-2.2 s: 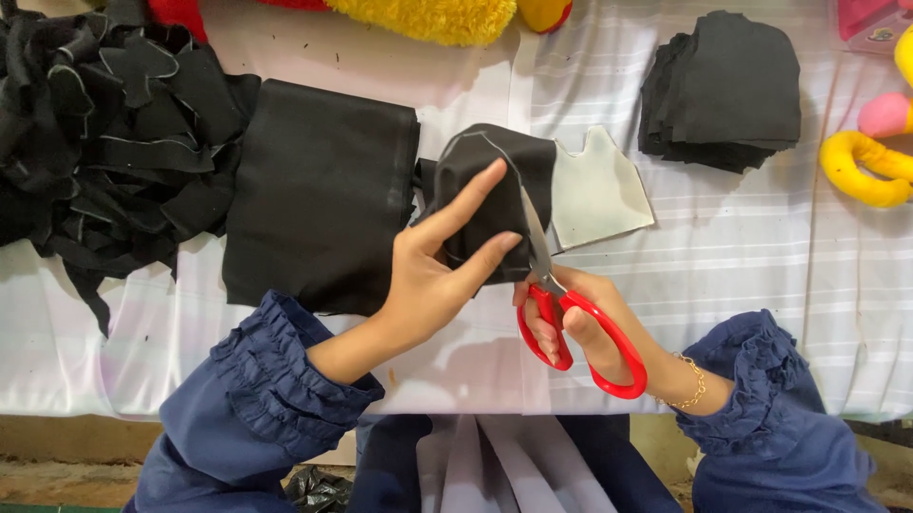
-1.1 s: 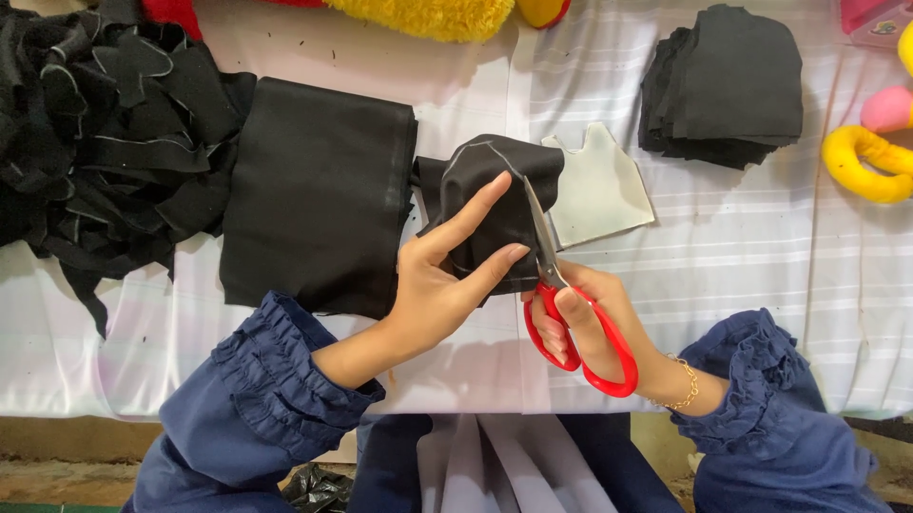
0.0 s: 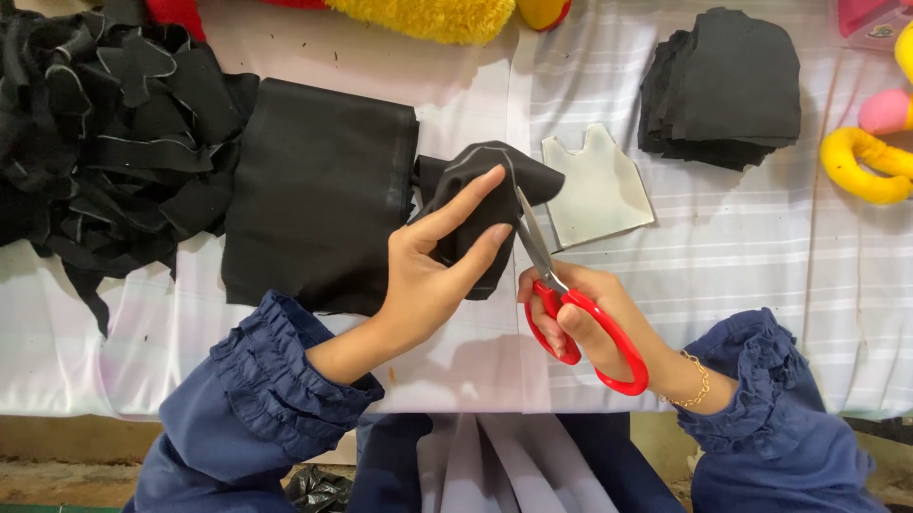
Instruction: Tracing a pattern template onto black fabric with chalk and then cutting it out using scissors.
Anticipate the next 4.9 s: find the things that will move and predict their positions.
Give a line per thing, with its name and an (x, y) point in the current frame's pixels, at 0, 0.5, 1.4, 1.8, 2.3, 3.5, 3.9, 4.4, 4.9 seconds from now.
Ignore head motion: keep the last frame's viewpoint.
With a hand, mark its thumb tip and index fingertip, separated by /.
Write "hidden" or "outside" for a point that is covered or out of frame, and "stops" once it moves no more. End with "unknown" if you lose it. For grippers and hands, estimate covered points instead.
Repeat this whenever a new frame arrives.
red-handled scissors: (553, 284) (559, 278) (557, 280) (558, 278) (558, 281) (565, 277) (564, 278) (559, 281) (576, 279)
chalk-marked black fabric piece: (485, 211) (496, 220) (490, 217) (490, 216) (493, 224) (498, 231) (498, 231) (470, 218) (476, 226)
left hand: (504, 227)/(491, 164) (515, 246)/(505, 178) (515, 249)/(477, 155) (520, 251)/(477, 158) (524, 260)/(484, 164) (508, 258)/(504, 199) (509, 257)/(503, 197) (489, 226)/(483, 193) (480, 233)/(490, 174)
right hand: (554, 307)/(521, 312) (555, 294)/(532, 311) (545, 293)/(538, 320) (545, 286)/(539, 317) (557, 303)/(540, 323) (560, 284)/(553, 326) (558, 278)/(553, 323) (568, 306)/(533, 317) (598, 309)/(544, 314)

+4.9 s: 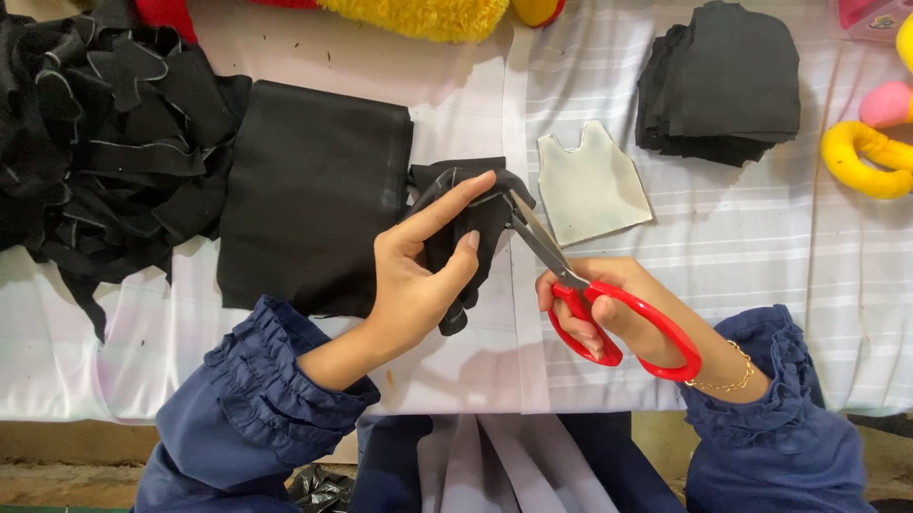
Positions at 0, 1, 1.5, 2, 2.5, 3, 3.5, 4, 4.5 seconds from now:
red-handled scissors: (572, 281) (572, 276) (572, 278) (577, 278) (610, 308) (608, 312) (611, 311) (616, 309) (617, 302)
chalk-marked black fabric piece: (471, 228) (473, 230) (473, 230) (472, 226) (489, 268) (488, 270) (487, 271) (486, 268) (483, 262)
left hand: (475, 235)/(483, 175) (479, 245)/(486, 179) (479, 244)/(487, 177) (480, 232)/(485, 173) (517, 301)/(561, 248) (512, 304)/(562, 252) (515, 304)/(562, 248) (522, 306)/(557, 252) (526, 296)/(551, 232)
right hand: (593, 311)/(540, 316) (569, 294)/(550, 312) (564, 289)/(556, 315) (578, 316)/(563, 319) (622, 363)/(591, 340) (616, 360)/(596, 345) (615, 348)/(604, 345) (620, 344)/(609, 343) (612, 328)/(611, 338)

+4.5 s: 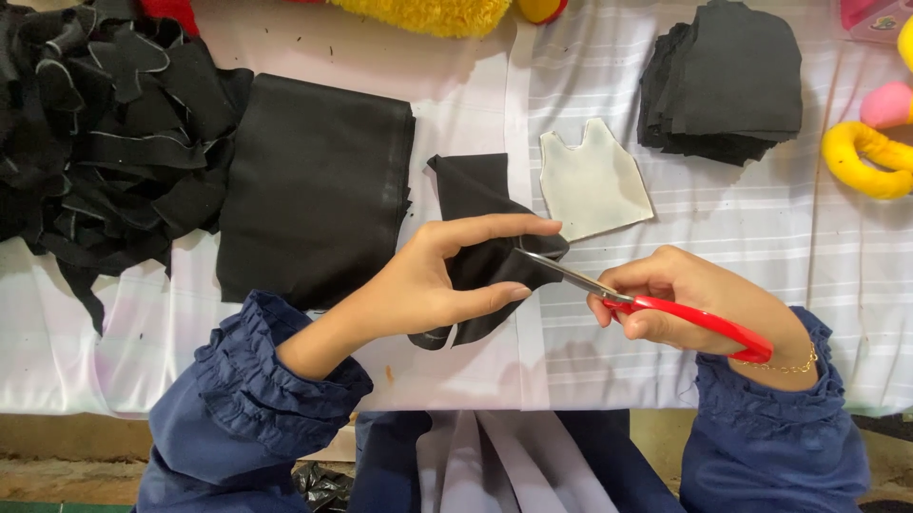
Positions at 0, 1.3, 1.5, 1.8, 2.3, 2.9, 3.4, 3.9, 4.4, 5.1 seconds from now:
red-handled scissors: (619, 298) (615, 288) (615, 288) (611, 286) (617, 294) (615, 295) (606, 289) (595, 289) (592, 285) (584, 284)
chalk-marked black fabric piece: (486, 255) (492, 248) (493, 246) (492, 233) (501, 233) (503, 238) (497, 226) stops
left hand: (529, 289)/(554, 226) (531, 283)/(539, 201) (530, 275)/(533, 196) (508, 245)/(517, 196) (505, 245)/(517, 189) (497, 246)/(513, 190) (490, 233)/(506, 188) (507, 259)/(525, 194) (516, 252)/(517, 187) (506, 259)/(524, 189)
right hand: (614, 324)/(612, 334) (609, 311)/(611, 328) (608, 308)/(609, 328) (600, 303)/(603, 325) (610, 319)/(616, 332) (603, 320)/(620, 335) (630, 335)/(582, 316) (596, 342)/(573, 314) (585, 336)/(567, 302) (572, 336)/(564, 307)

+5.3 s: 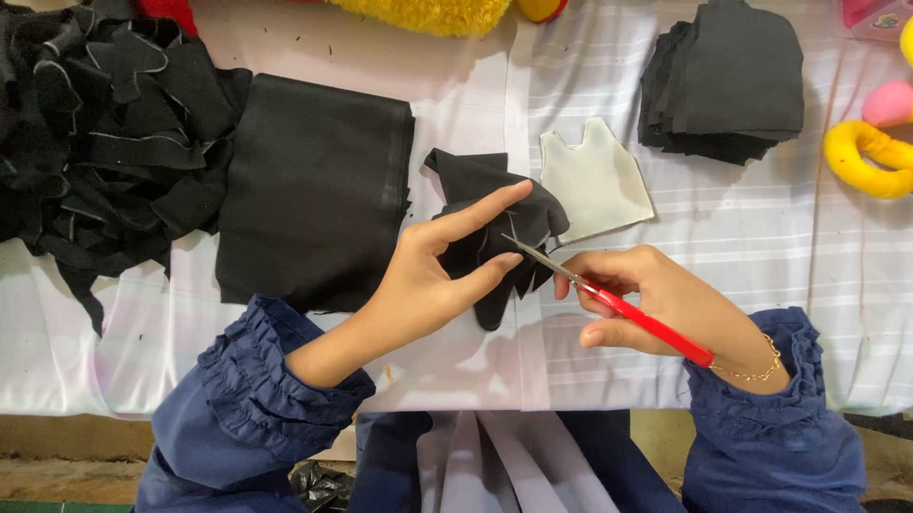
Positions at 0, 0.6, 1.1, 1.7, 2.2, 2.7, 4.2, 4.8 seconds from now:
red-handled scissors: (582, 284) (580, 284) (576, 284) (580, 285) (574, 279) (573, 276) (590, 299) (587, 305)
left hand: (515, 257)/(524, 185) (519, 268)/(526, 188) (522, 267)/(527, 188) (508, 246)/(518, 186) (508, 246)/(505, 177) (505, 242)/(500, 175) (529, 288)/(530, 171) (526, 299)/(523, 170)
right hand: (576, 338)/(565, 307) (566, 320)/(563, 309) (567, 326)/(558, 308) (573, 312)/(564, 318) (572, 301)/(556, 316) (566, 290)/(554, 312) (611, 336)/(574, 332) (613, 352)/(571, 335)

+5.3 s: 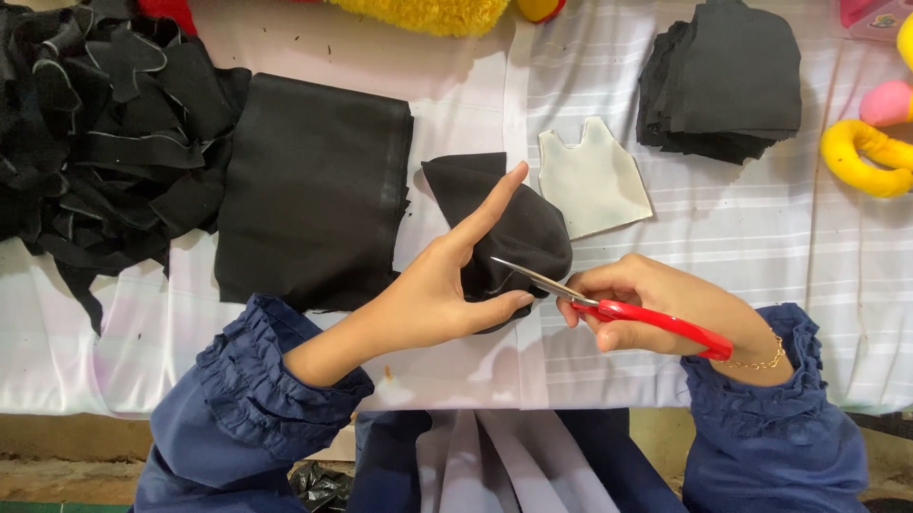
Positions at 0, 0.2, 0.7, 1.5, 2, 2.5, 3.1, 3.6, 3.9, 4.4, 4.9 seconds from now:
red-handled scissors: (585, 302) (585, 301) (598, 290) (622, 312) (608, 325) (606, 327) (601, 337) (628, 325) (593, 240) (577, 239) (656, 185)
chalk-marked black fabric piece: (509, 237) (510, 236) (506, 236) (502, 229) (502, 242) (502, 243) (502, 249) (497, 241) (499, 247) (503, 275) (530, 246)
left hand: (528, 294)/(521, 166) (529, 295)/(521, 166) (534, 288)/(514, 159) (527, 325)/(556, 290) (515, 344)/(561, 312) (508, 349)/(562, 317) (504, 362)/(560, 334) (505, 331)/(572, 268) (515, 344)/(568, 234) (534, 323)/(558, 211) (516, 282)/(509, 253)
right hand: (598, 340)/(577, 334) (596, 337)/(581, 333) (603, 326)/(589, 325) (653, 372)/(602, 339) (638, 381)/(594, 353) (611, 375)/(595, 357) (614, 387)/(607, 363) (714, 406)/(626, 353) (570, 287)/(540, 224) (549, 262)/(561, 274) (615, 193)/(612, 196)

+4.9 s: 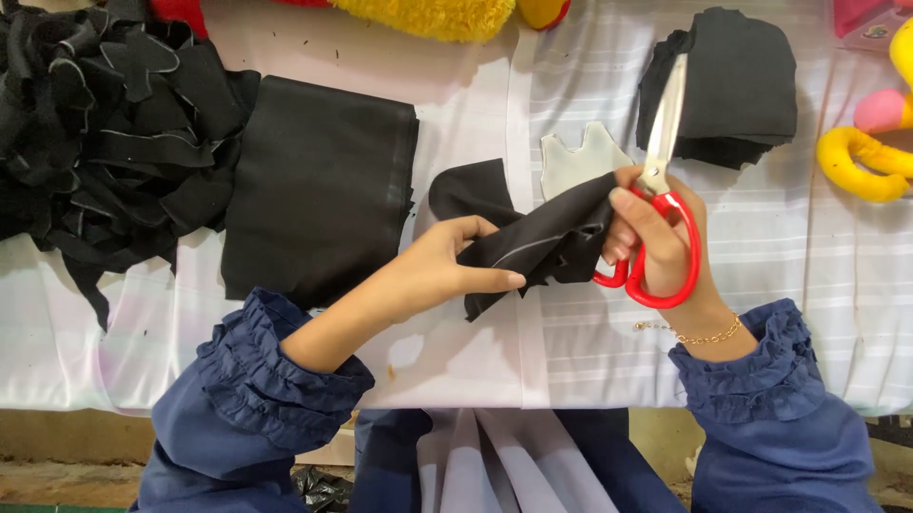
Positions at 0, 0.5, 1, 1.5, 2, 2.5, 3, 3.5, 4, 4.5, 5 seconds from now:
red-handled scissors: (656, 187) (609, 214) (628, 205) (605, 214) (558, 269) (553, 269) (549, 270) (549, 270) (547, 271) (545, 270) (558, 270)
chalk-marked black fabric piece: (534, 245) (507, 244) (521, 236) (512, 232) (475, 200) (478, 211) (485, 217) stops
left hand: (520, 279)/(513, 252) (475, 204)/(507, 198) (521, 250)/(528, 229) (503, 224)/(510, 177) (486, 198)/(468, 132) (506, 224)/(491, 150) (515, 239)/(501, 159) (515, 241)/(497, 160) (516, 241)/(491, 161) (517, 241)/(491, 162) (515, 242)/(517, 170)
right hand: (617, 193)/(613, 197) (573, 227)/(570, 227) (588, 215)/(584, 215) (579, 227)/(570, 226) (561, 293)/(539, 307) (549, 297)/(524, 303) (551, 299)/(510, 290) (549, 289)/(523, 300) (546, 283)/(526, 302) (543, 275)/(521, 299) (566, 297)/(535, 309)

